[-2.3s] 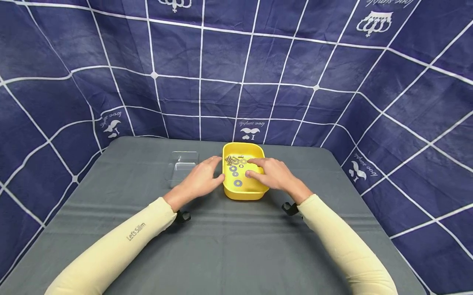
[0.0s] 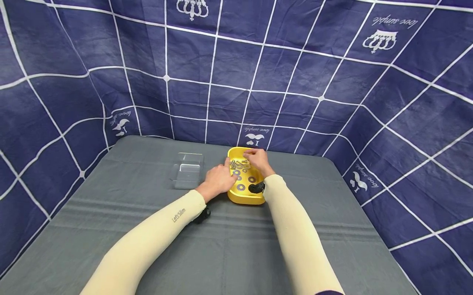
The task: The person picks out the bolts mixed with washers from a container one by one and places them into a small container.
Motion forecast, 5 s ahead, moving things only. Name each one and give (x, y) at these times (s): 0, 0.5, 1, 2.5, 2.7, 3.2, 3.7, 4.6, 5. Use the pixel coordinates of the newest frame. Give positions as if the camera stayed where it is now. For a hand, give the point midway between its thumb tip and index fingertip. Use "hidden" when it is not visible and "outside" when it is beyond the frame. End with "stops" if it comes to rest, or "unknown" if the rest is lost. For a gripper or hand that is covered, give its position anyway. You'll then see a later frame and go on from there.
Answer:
small silver bolt: hidden hidden hidden hidden hidden hidden (244, 158) (240, 152) (236, 148)
left hand: (229, 167) (228, 167) (228, 167) (228, 167) (229, 167) (229, 168) (229, 169) (220, 164) (212, 162)
right hand: (241, 154) (242, 158) (242, 160) (244, 165) (244, 165) (244, 164) (243, 160) (240, 152) (236, 150)

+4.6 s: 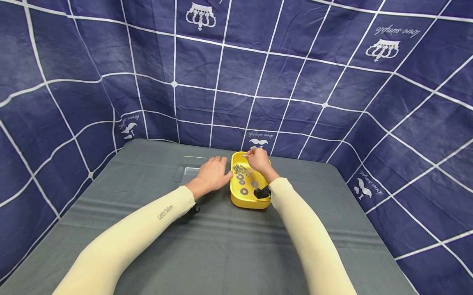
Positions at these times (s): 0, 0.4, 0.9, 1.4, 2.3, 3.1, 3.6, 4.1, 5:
small silver bolt: (244, 156) (240, 152) (234, 151) (226, 151) (223, 152) (216, 152) (210, 150) (208, 154) (203, 157)
left hand: (224, 168) (216, 165) (200, 164) (183, 165) (178, 164) (181, 163) (184, 164) stops
right hand: (244, 156) (240, 154) (234, 152) (226, 151) (223, 153) (216, 152) (209, 151) (207, 154) (201, 159)

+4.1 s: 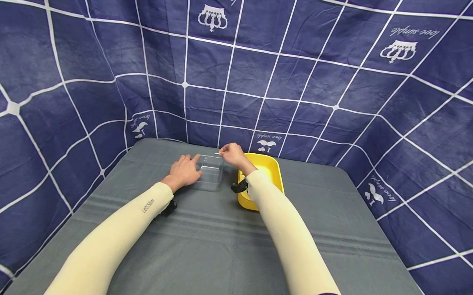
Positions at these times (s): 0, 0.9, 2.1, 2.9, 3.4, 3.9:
small silver bolt: (217, 154) (211, 158) (209, 186) stops
left hand: (196, 163) (196, 163) (196, 163) (197, 162) (203, 162) (213, 163)
right hand: (216, 154) (210, 159) (206, 162) (215, 159) (224, 155) (234, 153)

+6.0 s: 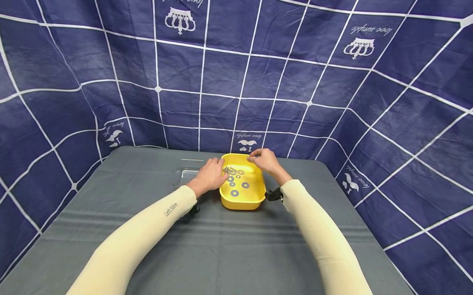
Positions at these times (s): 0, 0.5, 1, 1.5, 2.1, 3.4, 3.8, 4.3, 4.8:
right hand: (246, 158) (248, 161) (238, 160) (234, 163) (233, 167) (235, 173) (237, 172) (239, 171) (240, 168)

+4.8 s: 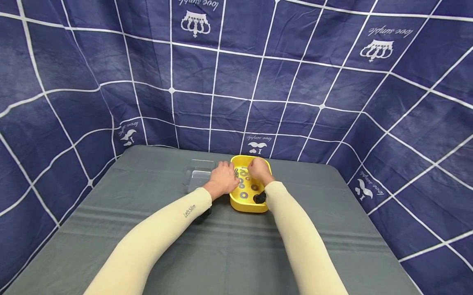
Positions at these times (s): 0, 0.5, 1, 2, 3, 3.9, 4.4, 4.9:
small silver bolt: (245, 170) (246, 168) (244, 165) (232, 161) (222, 161) (216, 162) (213, 160) (210, 159)
left hand: (231, 173) (230, 174) (228, 171) (212, 167) (198, 167) (189, 167) stops
right hand: (251, 170) (251, 169) (245, 165) (233, 162) (223, 163) (217, 163) (215, 162) (211, 161)

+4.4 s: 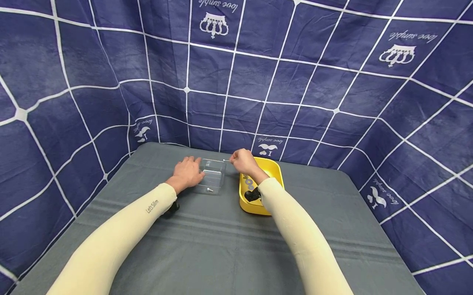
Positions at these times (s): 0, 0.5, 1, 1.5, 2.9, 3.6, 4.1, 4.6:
small silver bolt: (225, 161) (222, 159) (216, 160) (212, 161) (213, 191) (213, 191) (213, 191) hidden
left hand: (197, 166) (198, 166) (198, 166) (198, 166) (198, 166) (203, 164) (216, 165) (222, 167)
right hand: (227, 162) (223, 161) (218, 160) (214, 164) (214, 170) (223, 168) (233, 166) (241, 164)

